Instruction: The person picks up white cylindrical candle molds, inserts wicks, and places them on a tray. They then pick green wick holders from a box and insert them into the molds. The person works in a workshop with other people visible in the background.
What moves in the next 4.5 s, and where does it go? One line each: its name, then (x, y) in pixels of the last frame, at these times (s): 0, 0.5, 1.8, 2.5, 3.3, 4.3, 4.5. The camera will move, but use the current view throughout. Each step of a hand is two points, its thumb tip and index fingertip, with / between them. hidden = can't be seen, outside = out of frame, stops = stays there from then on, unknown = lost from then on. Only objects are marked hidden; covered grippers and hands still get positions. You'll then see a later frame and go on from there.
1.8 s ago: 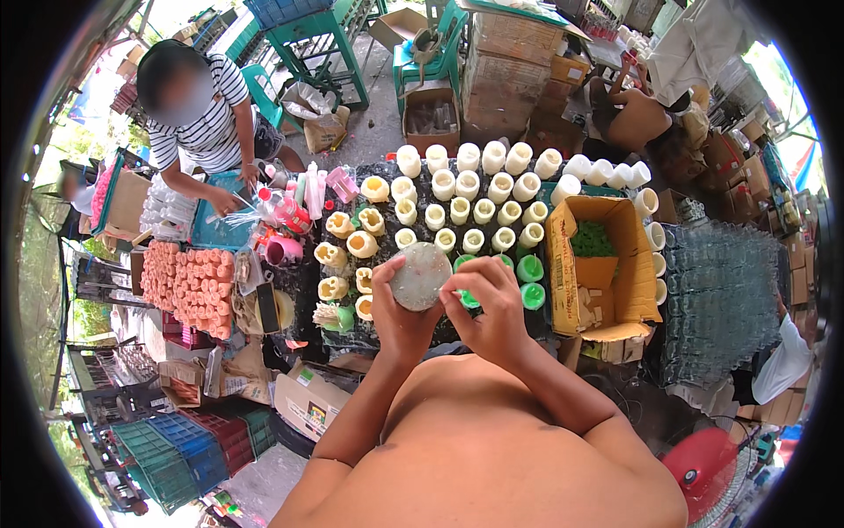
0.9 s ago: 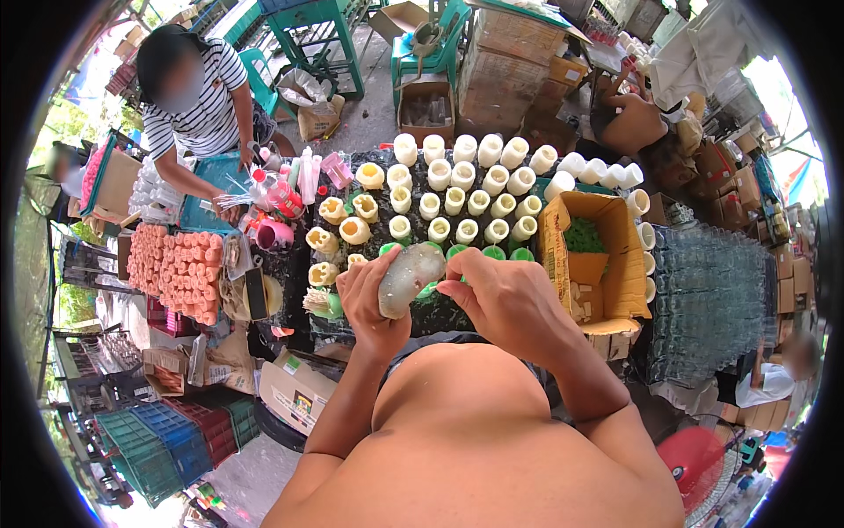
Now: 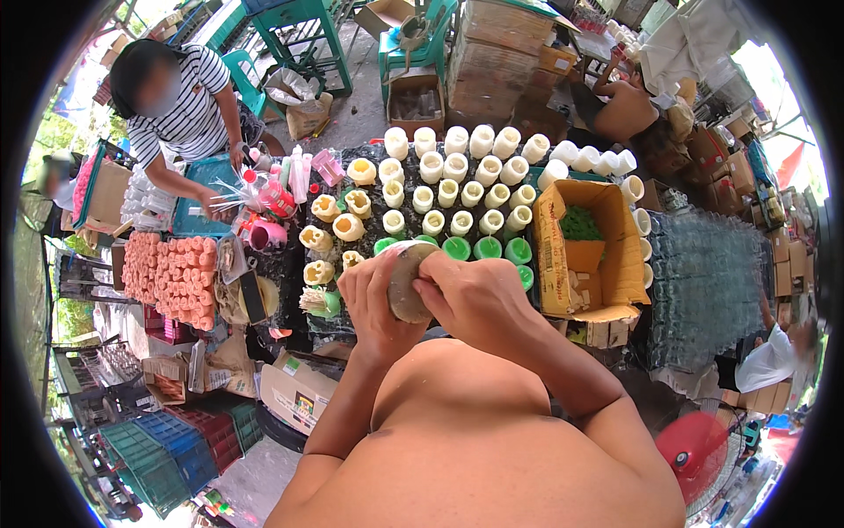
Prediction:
white cylindrical candle mold with wick: (407, 280) (395, 282) (395, 281) (399, 288) (393, 283) (408, 263) (416, 264)
left hand: (422, 282)/(390, 248) (425, 287)/(373, 251) (423, 290)/(385, 251) (424, 300)/(388, 254) (429, 298)/(381, 280) (370, 252)/(396, 231) (372, 254)/(397, 234)
right hand: (422, 284)/(436, 281) (416, 287)/(427, 285) (415, 286)/(421, 283) (430, 293)/(429, 286) (413, 282)/(403, 253) (425, 264)/(426, 251) (436, 262)/(434, 239)

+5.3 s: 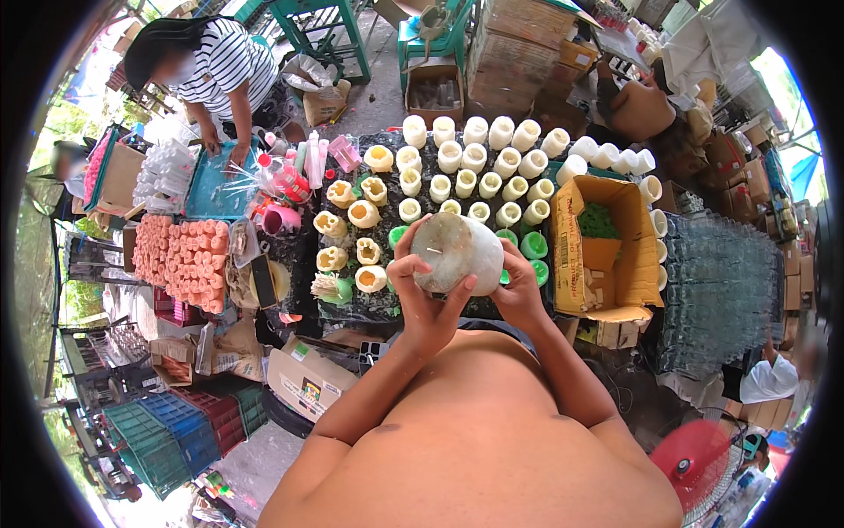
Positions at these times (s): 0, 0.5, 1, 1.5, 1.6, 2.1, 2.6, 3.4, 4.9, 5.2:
white cylindrical candle mold with wick: (456, 253) (455, 252) (451, 250) (445, 247) (436, 245) (438, 263) (462, 247) (447, 261) (425, 239) (429, 247)
left hand: (472, 276)/(427, 258) (464, 268)/(414, 253) (453, 263)/(414, 245) (395, 234)/(412, 221) (384, 231)/(415, 218) (417, 238)/(440, 230) (476, 271)/(445, 225) (460, 274)/(437, 216) (385, 216)/(423, 207) (395, 231)/(422, 223)
right hand: (477, 282)/(471, 255) (474, 277)/(473, 251) (474, 272)/(476, 261) (486, 261)/(489, 258) (489, 261)/(493, 260) (486, 272)/(495, 269) (461, 288)/(487, 220) (467, 266)/(467, 260) (444, 250)/(448, 237) (453, 243)/(455, 234)

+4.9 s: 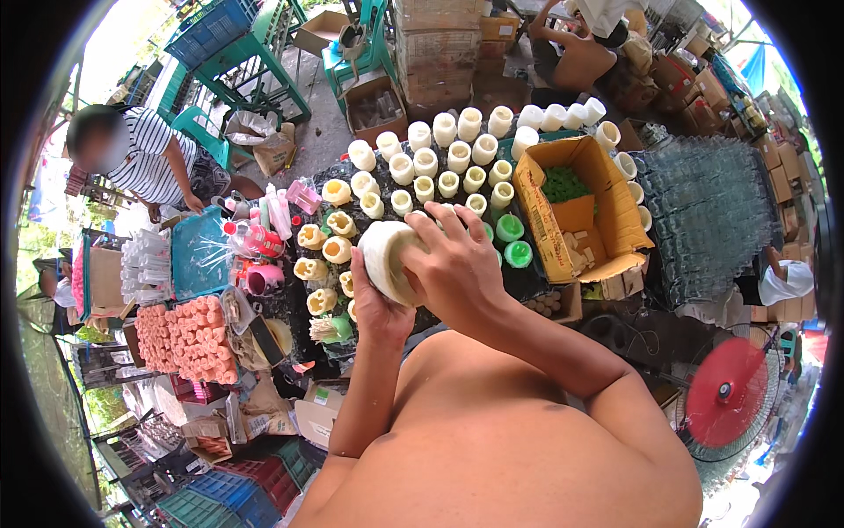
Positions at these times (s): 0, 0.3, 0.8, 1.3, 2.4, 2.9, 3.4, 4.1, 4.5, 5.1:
white cylindrical candle mold with wick: (393, 261) (400, 267) (404, 271) (405, 259) (659, 300) (651, 313) (619, 318) (688, 275) (661, 253) (653, 243)
left hand: (351, 251)/(384, 231) (365, 261)/(389, 245) (361, 263)/(388, 240) (354, 244)/(391, 225) (613, 268)/(619, 283) (605, 281)/(610, 297) (583, 298)/(583, 299) (648, 274)/(642, 274) (657, 244)/(654, 234) (598, 162)/(588, 164)
right hand: (412, 267)/(411, 254) (421, 257)/(421, 248) (423, 257)/(418, 242) (413, 278)/(412, 248) (625, 305)/(660, 288) (610, 318)/(653, 296) (586, 327)/(633, 302) (659, 290)/(677, 265) (648, 260)/(653, 250) (641, 250)/(647, 242)

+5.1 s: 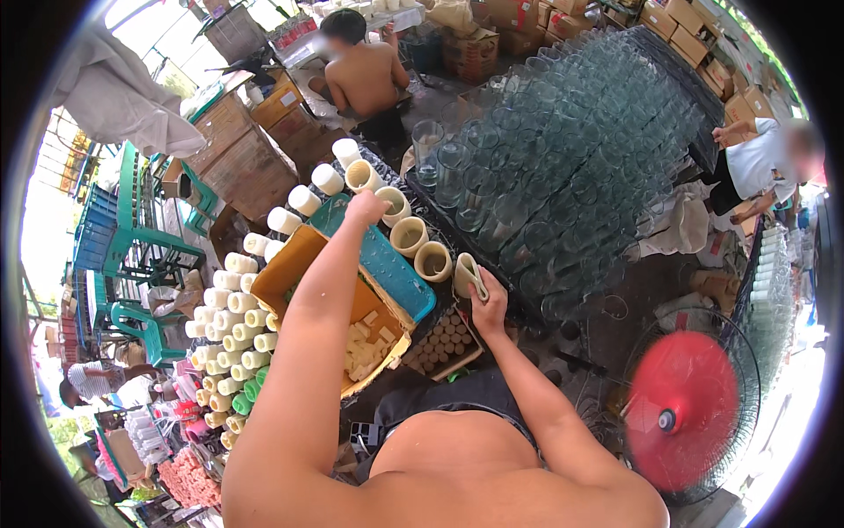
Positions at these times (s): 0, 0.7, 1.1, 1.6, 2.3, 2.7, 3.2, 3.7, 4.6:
white cylindrical candle mold with wick: (470, 277) (468, 268) (467, 263) (469, 257) stops
cream cylindrical candle mold: (433, 261) (433, 261) (433, 261) (433, 261) (429, 260) (435, 250) (435, 242) (434, 244) (431, 247)
left hand: (382, 207)/(374, 215) (373, 195)/(358, 182) (375, 193)/(371, 191) (402, 238)/(400, 220) (395, 226)/(384, 238) (391, 202)/(377, 205) (406, 210)/(390, 211) (384, 216)/(391, 214) (401, 216)/(387, 221)
right hand: (472, 283)/(480, 267) (463, 289)/(479, 262) (467, 282)/(481, 260) (466, 291)/(490, 258) (430, 283)/(437, 284) (430, 277)/(442, 271) (430, 258)/(434, 246) (409, 242)/(426, 204) (420, 266)/(440, 219)

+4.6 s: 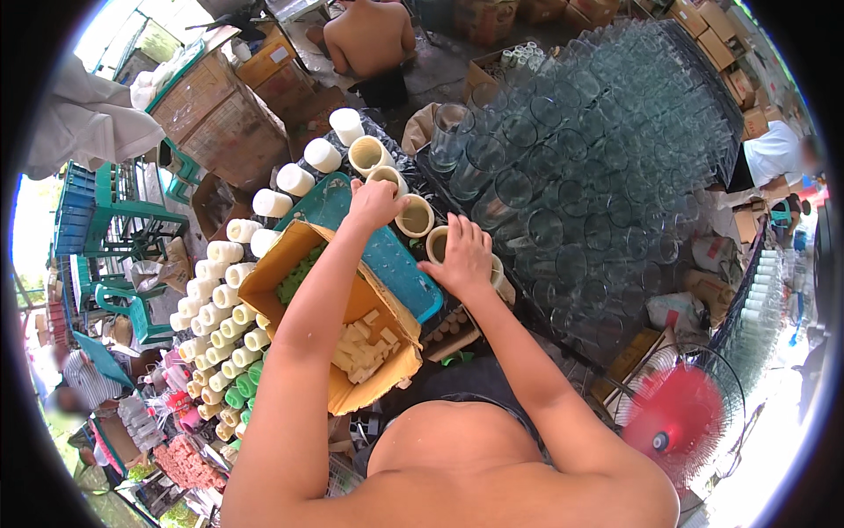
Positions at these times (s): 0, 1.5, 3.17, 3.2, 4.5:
white cylindrical candle mold with wick: (496, 273) (484, 272) (467, 282) stops
left hand: (406, 202)/(389, 206) (416, 242)/(398, 243) (429, 230)/(422, 218) (429, 231)/(422, 219) (412, 230)/(409, 217)
right hand: (426, 263)/(453, 212) (463, 285)/(502, 246) (440, 284)/(471, 256) (439, 282)/(470, 253) (451, 300)/(478, 262)

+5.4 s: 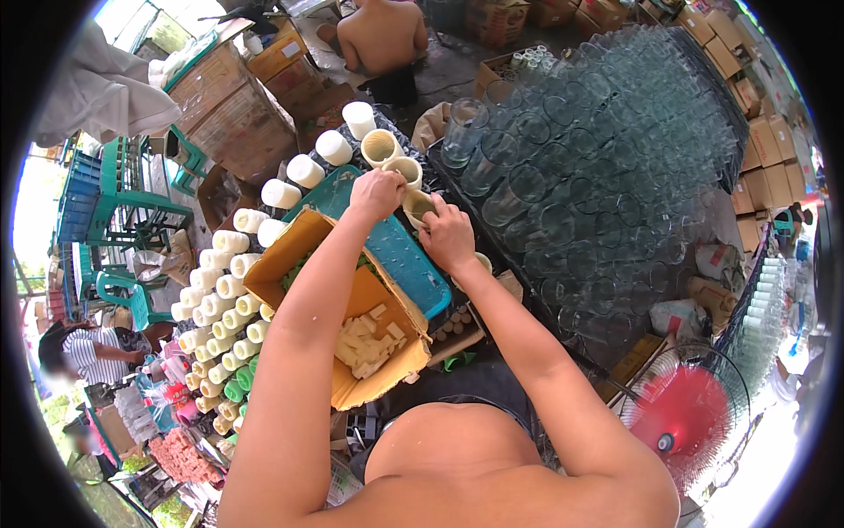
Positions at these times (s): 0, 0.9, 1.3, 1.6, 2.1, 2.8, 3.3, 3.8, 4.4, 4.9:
cream cylindrical candle mold: (459, 240) (459, 240) (459, 240) (459, 240) (459, 240) (459, 240) (459, 240) (459, 240) (459, 240) (440, 237)
cream cylindrical candle mold: (419, 209) (420, 207) (421, 208) (414, 210) (427, 208) (423, 209) (403, 184) (423, 218) (425, 210) (424, 209)
left hand: (403, 187)/(403, 186) (394, 173)/(390, 163) (381, 161)/(378, 154) (358, 149)/(359, 131) (365, 151)/(367, 129) (390, 175)/(384, 174) (388, 180)/(378, 195) (381, 182)/(378, 187) (379, 171)/(369, 165) (380, 212)/(408, 163)
right hand: (422, 231)/(429, 218) (408, 223)/(430, 184) (407, 222)/(432, 180) (392, 215)/(419, 168) (418, 211)/(448, 170) (421, 209)/(425, 206) (410, 186)/(425, 182) (415, 183)/(417, 180) (432, 194)/(438, 175) (427, 242)/(438, 213)

